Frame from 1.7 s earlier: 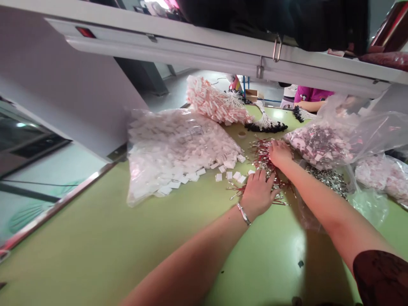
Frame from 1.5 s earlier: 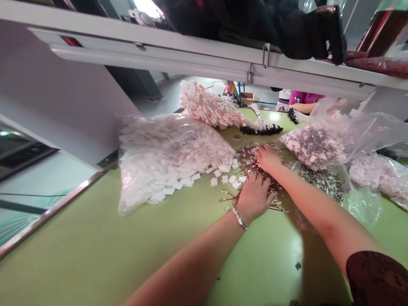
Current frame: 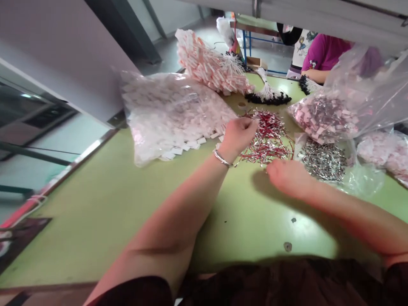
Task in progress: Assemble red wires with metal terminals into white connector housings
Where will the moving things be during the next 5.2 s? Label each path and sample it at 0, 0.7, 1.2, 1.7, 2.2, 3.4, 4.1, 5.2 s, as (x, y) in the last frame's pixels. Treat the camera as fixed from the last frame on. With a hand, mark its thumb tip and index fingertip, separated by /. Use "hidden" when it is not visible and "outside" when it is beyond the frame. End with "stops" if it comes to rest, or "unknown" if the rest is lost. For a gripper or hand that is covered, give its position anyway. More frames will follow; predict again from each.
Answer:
red wire with metal ends: hidden (276, 181) (285, 175) (287, 182) (287, 194) (274, 204) stops
red wire with metal ends: hidden hidden hidden hidden hidden (276, 169) (289, 179) (279, 201)
small metal terminal: hidden hidden (302, 169) (290, 182) (289, 194) (287, 201) stops
small metal terminal: hidden hidden hidden hidden hidden hidden (288, 180) (287, 198)
left hand: (259, 122)/(254, 135) (272, 186)/(271, 190) (282, 174)/(283, 180) (284, 183)/(282, 192) (280, 196)/(280, 199) (272, 171)/(274, 173) (282, 180)/(283, 184) (275, 168)/(273, 171)
right hand: (274, 170)/(271, 172) (317, 170)/(314, 171) (303, 172)/(299, 171) (291, 183)/(286, 186) (291, 195)/(295, 204) (306, 172)/(303, 175) (292, 182)/(285, 185) (308, 167)/(305, 170)

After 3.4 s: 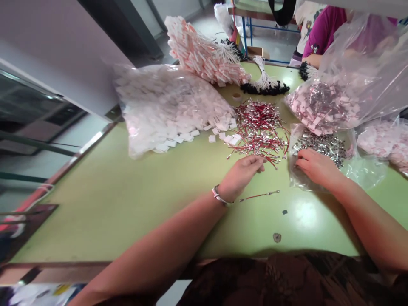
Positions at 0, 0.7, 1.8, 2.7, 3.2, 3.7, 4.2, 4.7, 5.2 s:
red wire with metal ends: (262, 160) (273, 170) (261, 192) stops
red wire with metal ends: hidden hidden (266, 151) (265, 148) (278, 159) (278, 165) (258, 195) stops
red wire with metal ends: hidden hidden hidden hidden hidden hidden (263, 146) (269, 155) (278, 162)
small metal terminal: hidden (279, 172) (278, 190) (278, 190) (278, 190) (278, 190) hidden hidden hidden
small metal terminal: hidden hidden (301, 155) (294, 155) (283, 161) (283, 166) (270, 191) hidden hidden
left hand: (263, 162)/(267, 165) (273, 172)/(275, 176) (269, 160)/(267, 163) (270, 148)/(269, 155) (281, 161)/(278, 168) (278, 166)/(277, 172) (266, 147)/(263, 157) (272, 154)/(266, 165) (277, 165)/(278, 169)
right hand: (301, 164)/(299, 168) (283, 174)/(276, 177) (303, 159)/(300, 163) (297, 157)/(294, 156) (285, 167)/(282, 166) (286, 171)/(285, 175) (276, 185)/(272, 186) (301, 154)/(298, 156) (285, 166)/(282, 168)

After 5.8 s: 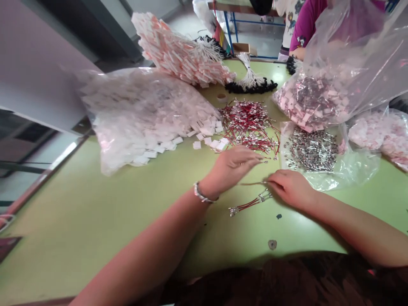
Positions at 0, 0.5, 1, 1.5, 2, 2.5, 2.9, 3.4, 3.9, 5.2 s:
red wire with metal ends: (253, 184) (248, 201) (248, 201) hidden hidden hidden hidden hidden hidden hidden
red wire with metal ends: hidden hidden hidden (260, 187) (271, 183) (268, 164) (271, 181) (247, 200) (247, 200) hidden
red wire with metal ends: hidden hidden hidden hidden hidden hidden hidden hidden (236, 140) (269, 164)
left hand: (260, 161)/(265, 163) (262, 165)/(259, 173) (258, 165)/(261, 165) (265, 163)/(266, 163) (274, 183)/(272, 187) (270, 166)/(268, 176) (271, 183)/(269, 187) (251, 164)/(250, 168) (240, 143)/(239, 141) (269, 168)/(270, 177)
right hand: (267, 186)/(265, 187) (290, 156)/(291, 158) (289, 155)/(287, 157) (272, 169)/(268, 170) (284, 157)/(278, 152) (276, 164)/(273, 167) (277, 179)/(282, 188) (276, 170)/(277, 175) (290, 159)/(291, 163) (278, 164)/(274, 167)

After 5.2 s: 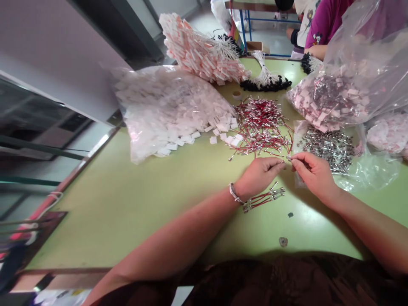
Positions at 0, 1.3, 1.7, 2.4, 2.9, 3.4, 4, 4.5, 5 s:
red wire with metal ends: (282, 162) (279, 173) (260, 195) (260, 195) hidden hidden hidden hidden hidden
red wire with metal ends: hidden hidden (257, 161) (256, 137) (281, 163) (283, 175) (266, 183) stops
red wire with metal ends: hidden hidden hidden hidden hidden hidden (273, 147) (277, 151) (283, 161)
left hand: (284, 165)/(283, 175) (277, 171)/(273, 173) (257, 158)/(257, 164) (257, 139)/(260, 139) (282, 164)/(283, 171) (282, 174)/(281, 177) (272, 153)/(273, 156) (278, 155)/(281, 157) (284, 163)/(283, 171)
right hand: (293, 163)/(288, 165) (287, 175)/(288, 183) (312, 145)/(309, 153) (303, 157)/(300, 158) (292, 165)/(285, 168) (290, 175)/(285, 180) (311, 150)/(310, 153) (308, 152)/(306, 153) (293, 163)/(286, 166)

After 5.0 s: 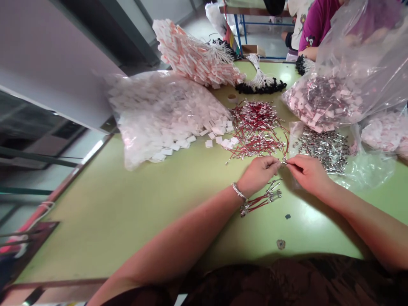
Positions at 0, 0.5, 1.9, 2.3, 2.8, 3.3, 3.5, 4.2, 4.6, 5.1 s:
red wire with metal ends: (280, 162) (267, 173) hidden hidden hidden hidden hidden hidden hidden hidden
red wire with metal ends: hidden hidden (283, 160) (283, 165) (259, 183) (257, 185) (257, 185) (257, 185) hidden hidden
red wire with metal ends: hidden hidden hidden hidden hidden (285, 145) (284, 146) (270, 138) (281, 161) (283, 165)
left hand: (280, 164)/(280, 172) (281, 159)/(281, 163) (284, 163)/(286, 166) (282, 167)/(284, 170) (281, 141)/(278, 146) (281, 146)/(285, 148) (280, 151)/(280, 153) (273, 136)/(278, 140) (282, 162)/(282, 171) (284, 167)/(277, 177)
right hand: (289, 165)/(283, 168) (280, 179)/(277, 183) (291, 164)/(288, 167) (290, 167)/(290, 173) (277, 183)/(278, 187) (311, 149)/(310, 154) (310, 148)/(309, 153) (308, 148)/(305, 148) (289, 166)/(283, 166) (289, 167)/(284, 172)

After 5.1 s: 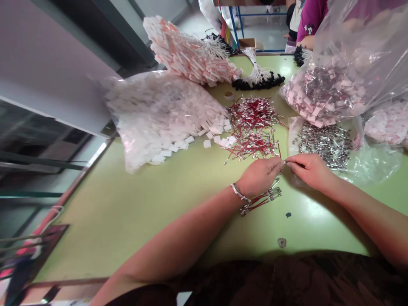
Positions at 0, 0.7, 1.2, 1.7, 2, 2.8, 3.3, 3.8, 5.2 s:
red wire with metal ends: (282, 162) (279, 176) hidden hidden hidden hidden hidden hidden hidden
red wire with metal ends: hidden hidden hidden hidden hidden (279, 129) (274, 150) (267, 170) hidden
left hand: (283, 164)/(276, 175) (276, 176)/(272, 180) (283, 143)/(278, 143) (284, 140)/(283, 140) (288, 139)/(286, 137) (279, 128)/(282, 126) (276, 149)/(279, 156) (267, 171)/(264, 183) (249, 202)/(263, 196)
right hand: (288, 165)/(283, 170) (284, 175)/(287, 184) (306, 145)/(305, 148) (306, 144)/(306, 146) (299, 148)/(302, 148) (297, 147)/(293, 147) (294, 152)/(288, 151) (275, 173)/(269, 174) (237, 168)/(228, 163)

